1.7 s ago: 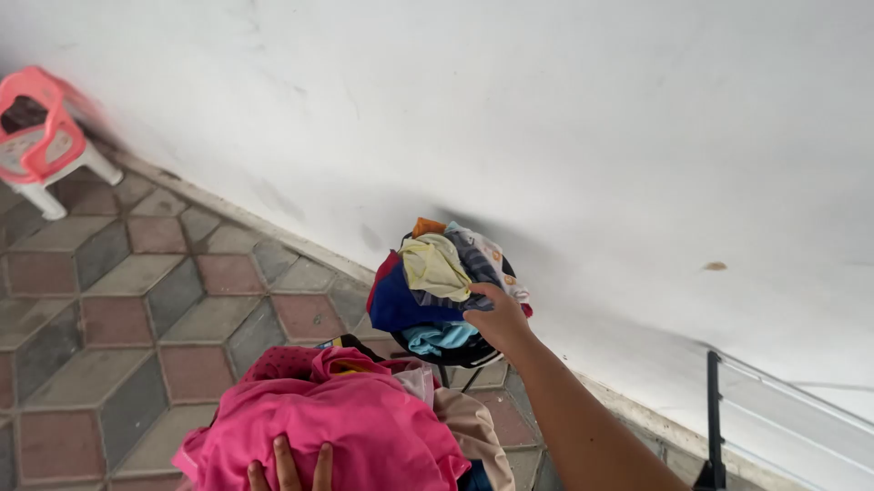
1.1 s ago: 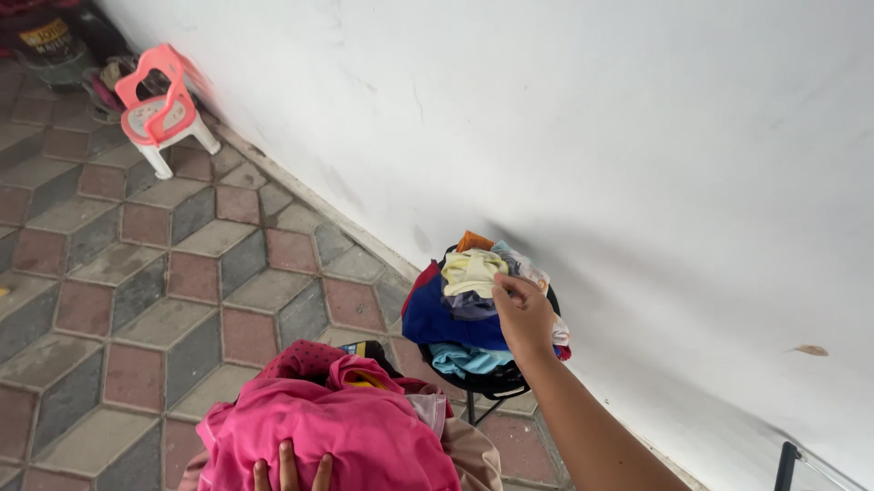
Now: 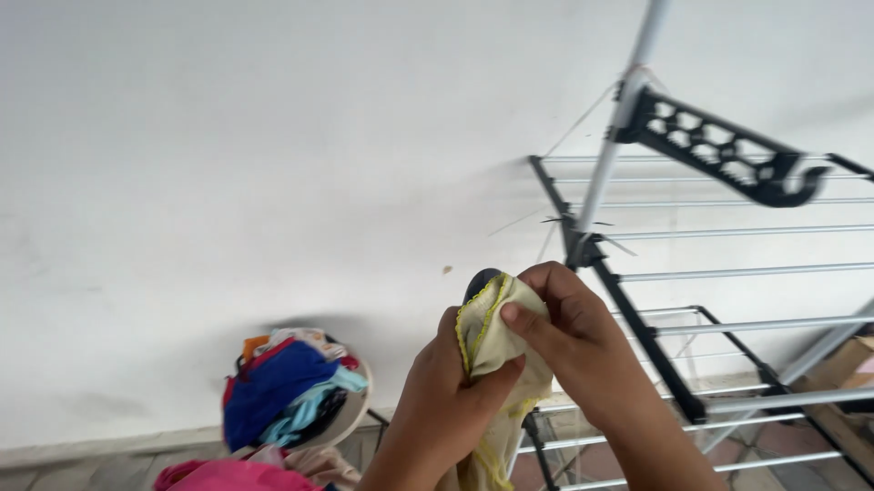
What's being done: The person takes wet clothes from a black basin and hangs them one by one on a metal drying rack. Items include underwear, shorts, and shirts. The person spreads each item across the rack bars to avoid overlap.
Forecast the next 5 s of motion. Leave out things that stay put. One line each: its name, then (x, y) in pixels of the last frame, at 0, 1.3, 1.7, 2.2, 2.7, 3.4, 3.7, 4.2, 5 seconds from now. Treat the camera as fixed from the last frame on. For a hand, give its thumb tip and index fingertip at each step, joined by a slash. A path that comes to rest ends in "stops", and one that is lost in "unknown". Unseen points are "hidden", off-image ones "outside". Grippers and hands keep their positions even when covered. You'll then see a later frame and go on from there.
pale yellow underwear: (500, 352) outside outside outside outside outside outside outside outside
purple and black striped shorts: (481, 284) (717, 306) (689, 332) (638, 322) stops
left hand: (513, 365)/(493, 331) (693, 260)/(678, 238) (689, 294)/(678, 256) outside outside (828, 285)/(810, 277) (872, 328)/(860, 308) outside outside
right hand: (512, 311)/(508, 305) outside outside outside outside outside outside outside outside

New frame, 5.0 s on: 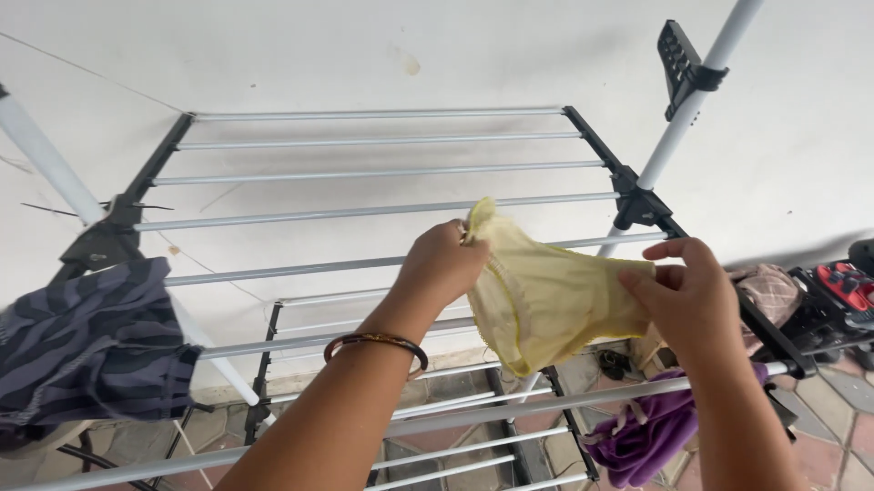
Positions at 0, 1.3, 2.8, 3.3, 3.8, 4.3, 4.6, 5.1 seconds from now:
pale yellow underwear: (553, 297) hidden (634, 327) stops
purple and black striped shorts: (93, 348) (134, 318) (438, 319) (382, 305) (376, 317) (388, 327) (375, 375) (366, 375)
left hand: (475, 249)/(469, 236) (141, 332)/(72, 292) (289, 395)/(268, 376) (254, 212)/(240, 175) (293, 344)/(285, 358) (300, 383)/(281, 360) (277, 368)/(268, 354) (256, 364)/(244, 352)
right hand: (629, 274)/(650, 258) (500, 297)/(492, 259) (626, 212)/(606, 213) (576, 207)/(568, 205) (464, 340)/(449, 313) (489, 347)/(479, 327) (492, 345)/(477, 311) (518, 325)/(514, 314)

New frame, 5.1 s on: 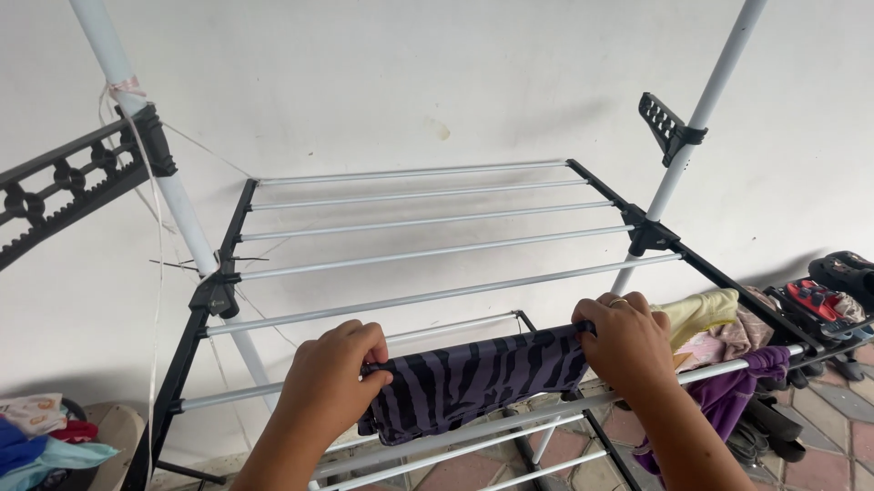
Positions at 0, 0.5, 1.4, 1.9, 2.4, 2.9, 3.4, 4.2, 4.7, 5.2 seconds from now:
blue shorts with red trim: (14, 447) (14, 447) (14, 447) (14, 447) (14, 447) (14, 447) (14, 447) outside outside outside
left hand: (383, 381)/(377, 369) (337, 377)/(356, 360) (350, 407)/(351, 381) outside unknown
right hand: (587, 334)/(579, 326) (538, 342)/(527, 323) (595, 332)/(584, 323) (365, 433)/(364, 428) outside outside outside/(2, 447) outside outside outside

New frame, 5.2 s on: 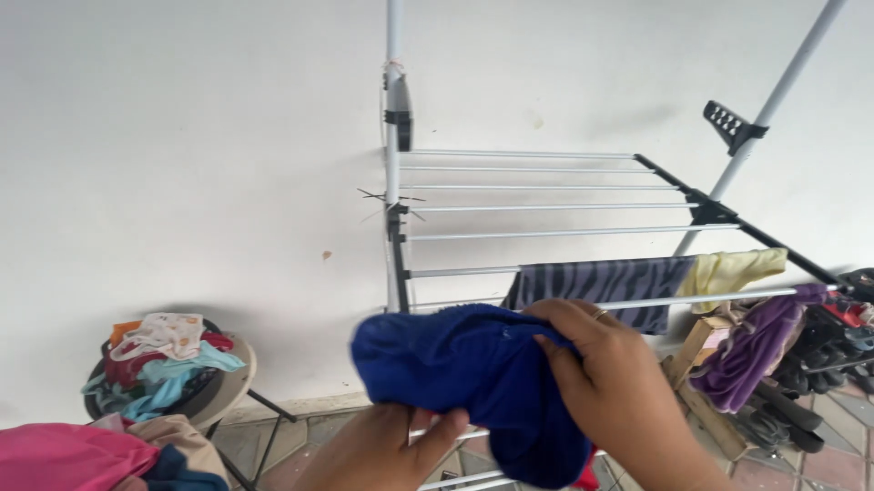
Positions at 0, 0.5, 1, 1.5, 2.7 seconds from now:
blue shorts with red trim: (485, 375) (726, 324) (708, 101) (644, 190) (684, 240)
left hand: (451, 423)/(439, 424) (630, 286)/(624, 294) (651, 27)/outside (568, 154)/(550, 165) (625, 234)/(613, 235)
right hand: (553, 348)/(528, 315) (752, 223)/(708, 204) outside (681, 151)/(680, 149) (704, 246)/(688, 243)

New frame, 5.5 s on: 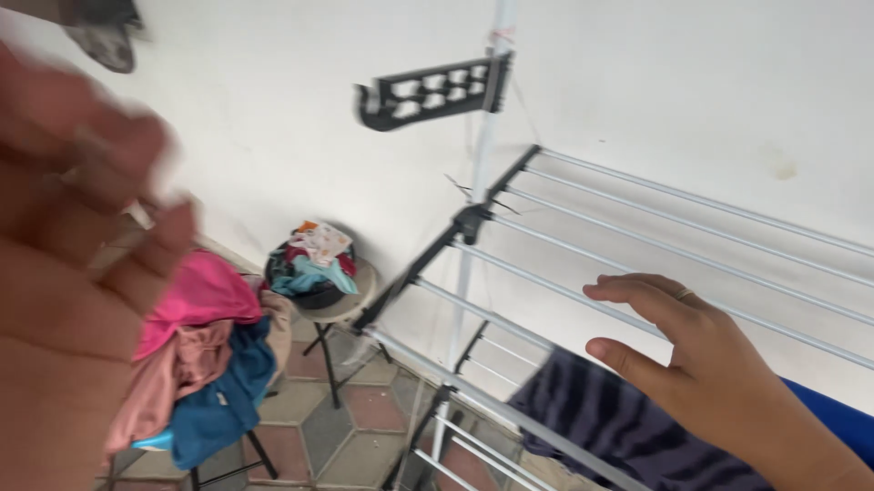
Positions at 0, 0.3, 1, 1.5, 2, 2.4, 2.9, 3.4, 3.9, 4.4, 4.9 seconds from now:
white animal-print baby vest: (322, 244) (322, 244) (322, 244) (322, 244) (295, 212) (238, 207) (292, 283) (454, 466) (509, 381) (652, 255) (746, 244)
left hand: (113, 201)/(70, 116) (0, 303)/(28, 293) (157, 329)/(144, 308) (221, 311)/(214, 293) (224, 292)/(220, 279) (197, 201)/(208, 168) (247, 239)/(289, 242) (374, 378)/(416, 345) (505, 330)/(505, 335) (583, 23)/(605, 47) (622, 108)/(634, 107)
right hand: (596, 350)/(593, 299) (265, 312)/(261, 287) (289, 253)/(296, 252) (318, 249)/(330, 244) (294, 194)/(294, 190) (216, 185)/(231, 169) (233, 292)/(275, 261) (552, 438)/(530, 430) (482, 358)/(526, 330) outside outside

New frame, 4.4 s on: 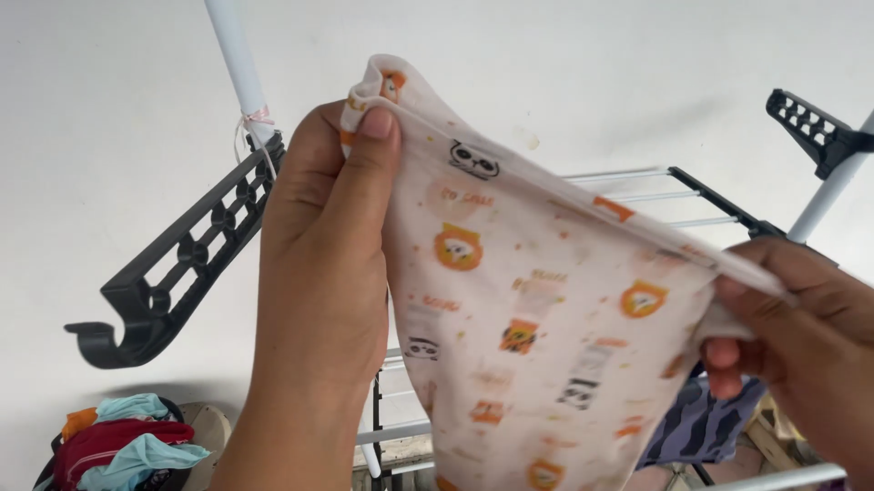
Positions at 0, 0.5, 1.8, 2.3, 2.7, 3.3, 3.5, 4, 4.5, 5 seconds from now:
white animal-print baby vest: (533, 300) (593, 244) (641, 250) (584, 279) (525, 367) (507, 364) (502, 373) stops
left hand: (372, 123)/(408, 139) (438, 177)/(439, 164) (546, 209)/(535, 187) (493, 233)/(486, 223) (480, 346)/(471, 334) (448, 354)/(442, 350) (441, 350)/(437, 346) (439, 356)/(439, 350) stops
right hand: (740, 275)/(700, 279) (778, 148)/(743, 137) (786, 180)/(753, 165) (716, 208)/(680, 205) (572, 340)/(563, 279) (590, 340)/(581, 334) (592, 340)/(581, 334) (594, 338)/(577, 329) (595, 337)/(594, 335) (592, 336)/(594, 335)

